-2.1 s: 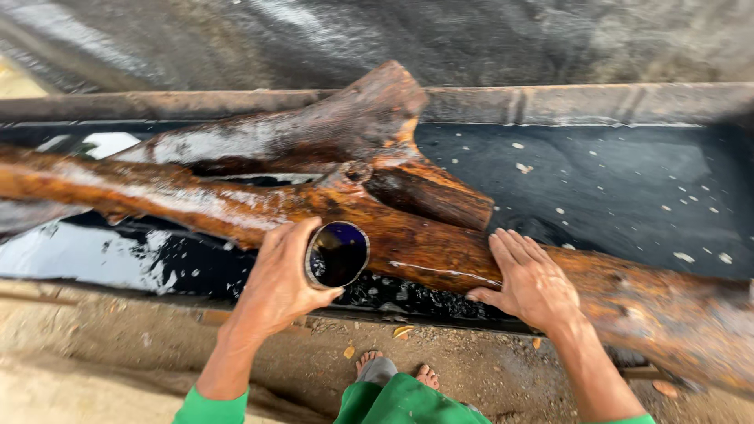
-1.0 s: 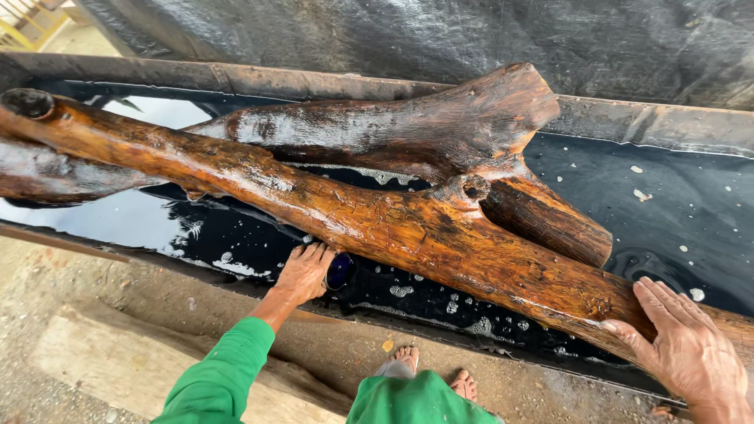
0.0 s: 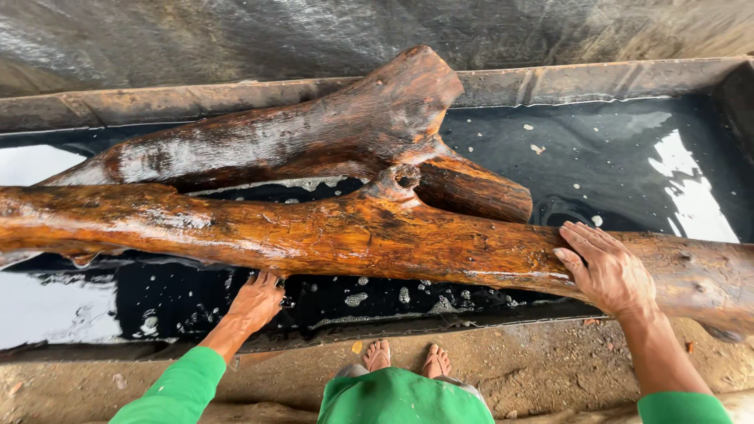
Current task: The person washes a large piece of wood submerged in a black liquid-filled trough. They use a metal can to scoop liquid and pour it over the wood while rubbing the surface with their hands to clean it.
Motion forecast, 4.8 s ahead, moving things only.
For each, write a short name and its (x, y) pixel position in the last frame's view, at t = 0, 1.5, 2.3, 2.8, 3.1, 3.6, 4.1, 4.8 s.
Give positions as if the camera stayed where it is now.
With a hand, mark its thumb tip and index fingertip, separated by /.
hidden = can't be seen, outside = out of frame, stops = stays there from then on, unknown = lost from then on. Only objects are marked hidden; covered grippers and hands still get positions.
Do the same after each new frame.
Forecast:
metal can: hidden (385, 281) (516, 289) (538, 290) (542, 289) (506, 291) (520, 281) (629, 293)
left hand: (278, 307)/(275, 291) (382, 318)/(361, 301) (523, 319)/(489, 297) (544, 321)/(516, 291) (546, 322)/(520, 265) (514, 317)/(471, 258) (538, 313)/(487, 252) (647, 331)/(594, 260)
right hand: (560, 251)/(565, 228) (542, 289)/(569, 234) (537, 297)/(556, 224) (541, 299)/(556, 225) (529, 296)/(543, 226) (522, 297)/(534, 225) (525, 298)/(534, 224) (638, 309)/(676, 231)

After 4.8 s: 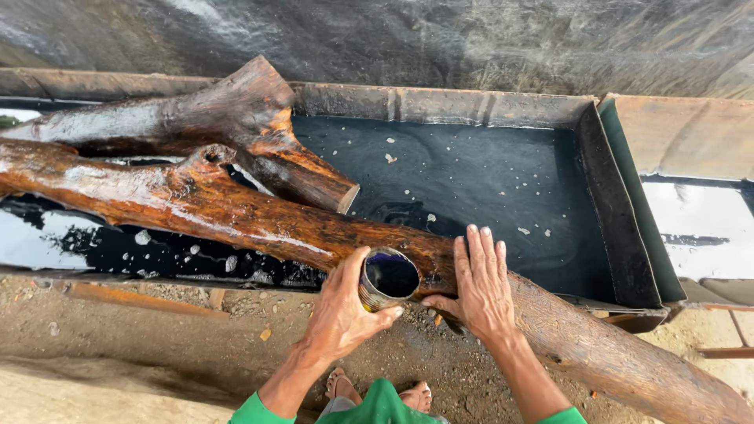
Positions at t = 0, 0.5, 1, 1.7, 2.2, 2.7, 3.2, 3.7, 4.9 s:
metal can: (388, 279) (400, 275) (394, 270) (401, 273) (398, 271) (402, 270) (433, 283) (458, 296) (506, 312)
left hand: (396, 314)/(363, 247) (411, 310)/(376, 243) (407, 305)/(372, 238) (411, 308)/(381, 238) (406, 303)/(379, 236) (410, 305)/(381, 236) (438, 322)/(414, 243) (461, 334)/(444, 254) (503, 351)/(502, 273)
right hand: (424, 304)/(460, 237) (417, 301)/(446, 237) (416, 296)/(449, 239) (412, 294)/(445, 234) (406, 293)/(442, 230) (410, 295)/(440, 232) (447, 304)/(493, 252) (456, 317)/(499, 256) (487, 331)/(532, 277)

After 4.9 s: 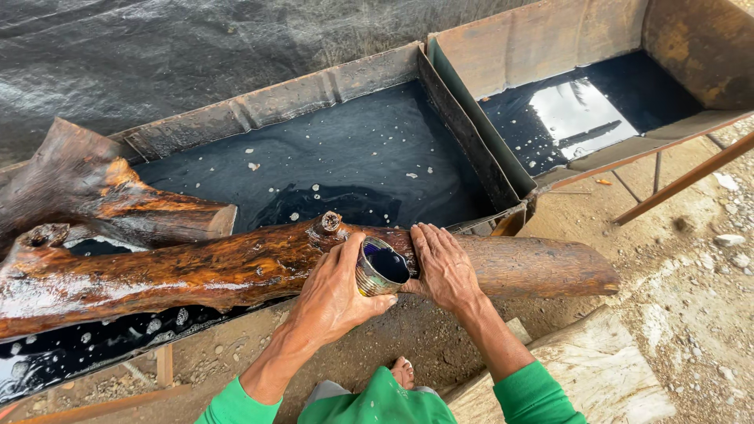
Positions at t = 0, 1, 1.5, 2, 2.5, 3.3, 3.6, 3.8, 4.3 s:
metal can: (381, 267) (446, 263) (478, 260) (488, 257) (487, 255) (491, 255) (523, 257) (544, 261) (537, 258)
left hand: (390, 303)/(365, 233) (447, 302)/(433, 224) (475, 298)/(468, 218) (485, 295)/(479, 216) (486, 291)/(479, 215) (490, 290)/(485, 216) (520, 293)/(518, 220) (542, 295)/(541, 222) (540, 291)/(537, 216)
right hand: (397, 290)/(416, 224) (449, 277)/(469, 232) (473, 283)/(499, 235) (472, 283)/(500, 237) (472, 280)/(497, 238) (486, 270)/(508, 238) (532, 260)/(537, 240) (555, 254)/(561, 236) (572, 254)/(616, 274)

